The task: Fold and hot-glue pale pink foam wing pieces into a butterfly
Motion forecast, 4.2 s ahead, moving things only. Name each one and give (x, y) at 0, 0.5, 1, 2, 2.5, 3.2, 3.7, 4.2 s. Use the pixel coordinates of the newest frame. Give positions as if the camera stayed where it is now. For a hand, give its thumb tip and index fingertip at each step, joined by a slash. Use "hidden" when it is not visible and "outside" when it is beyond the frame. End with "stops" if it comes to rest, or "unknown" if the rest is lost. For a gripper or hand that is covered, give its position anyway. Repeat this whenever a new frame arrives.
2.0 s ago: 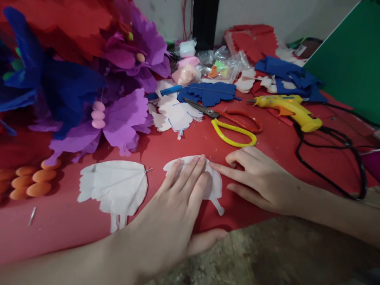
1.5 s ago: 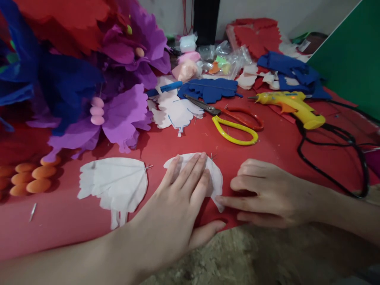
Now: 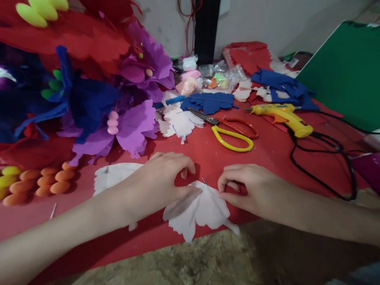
pale pink wing with wire ribs: (199, 207) (198, 201) (212, 185) (220, 167) (223, 164) (225, 166) (226, 166) (230, 174)
left hand: (195, 187)/(193, 179) (194, 175)/(191, 181) (207, 168)/(200, 181) (199, 152)/(199, 177) (201, 163)/(203, 175) (201, 158)/(204, 170) (201, 164)/(203, 171) (201, 171)/(203, 183)
right hand: (223, 194)/(224, 196) (212, 187)/(214, 182) (212, 161)/(219, 171) (214, 147)/(216, 151) (214, 148)/(212, 147) (213, 157)/(222, 165) (211, 158)/(214, 162) (207, 166)/(218, 173)

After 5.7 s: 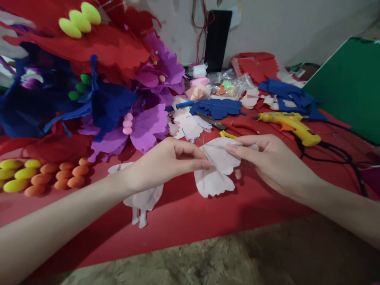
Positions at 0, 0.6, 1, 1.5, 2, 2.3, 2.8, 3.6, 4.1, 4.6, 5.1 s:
pale pink wing with wire ribs: (215, 166) (210, 160) (215, 171) (213, 181) (210, 184) (197, 179) (133, 191) (136, 193) stops
pale pink wing piece with blue outline: (192, 126) (192, 126) (192, 126) (192, 126) (192, 126) (192, 126) (192, 126) (188, 125) (196, 117) (212, 147) (205, 150)
plain pale pink wing piece: hidden hidden hidden hidden hidden hidden hidden hidden (196, 124) (211, 148) (205, 150)
left hand: (211, 165)/(213, 173) (207, 153)/(205, 160) (214, 163)/(211, 172) (217, 173)/(216, 183) (216, 175)/(212, 185) (200, 142)/(196, 153) (192, 115)/(164, 146) (175, 141)/(172, 155) (174, 127)/(182, 119) (200, 140)/(199, 147) (196, 134)/(196, 143)
right hand: (221, 152)/(223, 162) (217, 163)/(220, 173) (219, 164)/(217, 176) (220, 166)/(219, 177) (216, 166)/(218, 170) (210, 178)/(216, 177) (152, 178)/(158, 171) (198, 131)/(191, 130) (199, 126)/(193, 121) (209, 151)/(213, 151) (218, 135)/(208, 144)

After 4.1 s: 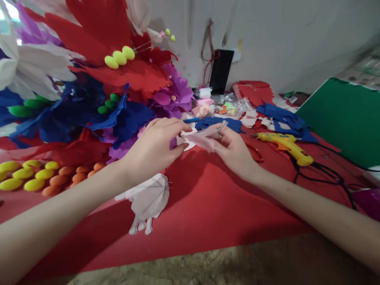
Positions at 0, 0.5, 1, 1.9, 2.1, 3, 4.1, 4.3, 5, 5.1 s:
pale pink wing piece with blue outline: (205, 135) (222, 162) (215, 163) (219, 177) (220, 168) (228, 168) (213, 158) (208, 147) (168, 109) (165, 107)
plain pale pink wing piece: (203, 140) (217, 162) (211, 163) (214, 178) (216, 167) (225, 168) (209, 157) (204, 146) (168, 106) (166, 105)
scissors with red and yellow handles: (249, 150) (249, 150) (249, 150) (249, 150) (249, 150) (249, 150) (232, 153) (233, 151) (246, 161) (246, 161)
left hand: (185, 142)/(192, 135) (208, 154)/(207, 160) (205, 149)/(204, 157) (213, 172)/(207, 182) (215, 165)/(208, 176) (217, 164)/(211, 172) (213, 158)/(213, 154) (209, 149)/(206, 148) (167, 114)/(160, 118) (164, 113)/(158, 117)
right hand: (206, 142)/(201, 137) (216, 164)/(219, 164) (223, 151)/(214, 158) (224, 163)/(223, 169) (227, 158)/(227, 163) (236, 148)/(233, 161) (242, 160)/(232, 144) (239, 157)/(234, 144) (246, 183)/(218, 172) (247, 187)/(224, 184)

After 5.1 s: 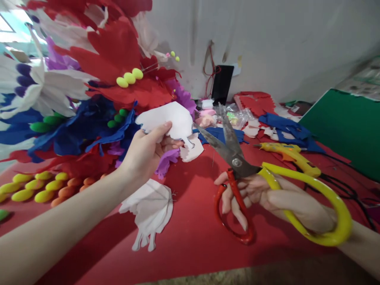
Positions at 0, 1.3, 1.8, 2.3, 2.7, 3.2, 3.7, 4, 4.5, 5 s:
pale pink wing piece with blue outline: (171, 124) (191, 143) (199, 150) (197, 149) (199, 153) (197, 151) (194, 145) (197, 147) (206, 160) (210, 162)
plain pale pink wing piece: (171, 121) (192, 140) (200, 148) (199, 147) (201, 151) (199, 149) (196, 143) (199, 146) (209, 158) (212, 160)
scissors with red and yellow handles: (251, 176) hidden (247, 186) (250, 193) (248, 190) (266, 162) (247, 162) (248, 169) stops
left hand: (170, 127)/(164, 133) (199, 146)/(192, 149) (202, 151)/(201, 166) (200, 151)/(196, 167) (203, 156)/(200, 160) (202, 152)/(198, 159) (200, 146)/(195, 148) (203, 150)/(199, 149) (214, 160)/(210, 154) (216, 163)/(212, 161)

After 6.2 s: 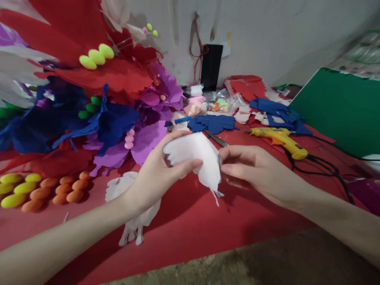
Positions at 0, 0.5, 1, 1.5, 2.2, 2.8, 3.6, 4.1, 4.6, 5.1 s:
pale pink wing piece with blue outline: (205, 162) (208, 180) (208, 174) (215, 188) (212, 184) (209, 180) (218, 192) (212, 210) (218, 215) (213, 218)
plain pale pink wing piece: (197, 156) (201, 174) (179, 145) stops
thin silver wire: hidden hidden hidden hidden hidden hidden hidden hidden (193, 142) (210, 188)
left hand: (202, 160)/(194, 146) (201, 168)/(202, 179) (173, 143)/(181, 131) (202, 202)/(210, 203) (201, 177)/(205, 175) (197, 180)/(208, 177) (190, 184)/(205, 196) (177, 191)/(201, 214) (198, 209)/(210, 218) (192, 175)/(197, 182)
right hand: (218, 170)/(216, 171) (216, 177)/(215, 181) (229, 172)/(231, 178) (215, 157)/(216, 158) (201, 148)/(204, 148) (201, 149)/(204, 149) (202, 147)/(204, 146) (203, 146)/(205, 148) (199, 139)/(194, 142) (227, 184)/(221, 187)

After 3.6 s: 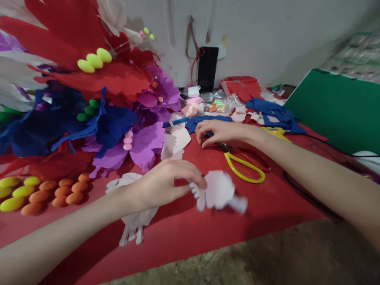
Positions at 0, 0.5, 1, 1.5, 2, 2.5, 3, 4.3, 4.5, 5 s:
pale pink wing piece with blue outline: (215, 191) (209, 208) (215, 212) (211, 216) stops
thin silver wire: hidden hidden (190, 142) (208, 187) (201, 189) (200, 190) (204, 192) stops
left hand: (188, 184)/(203, 194) (175, 191)/(199, 212) (196, 208)/(208, 216) (190, 175)/(195, 181) (190, 185)/(193, 190) (192, 191)/(193, 192) stops
right hand: (200, 148)/(201, 146) (200, 146)/(202, 148) (196, 140)/(191, 142) (223, 183)/(218, 186) (218, 189)/(215, 200) (216, 190)/(213, 201) (220, 180)/(217, 180) (227, 167)/(231, 175) (231, 168)/(231, 173) (230, 180)/(232, 179)

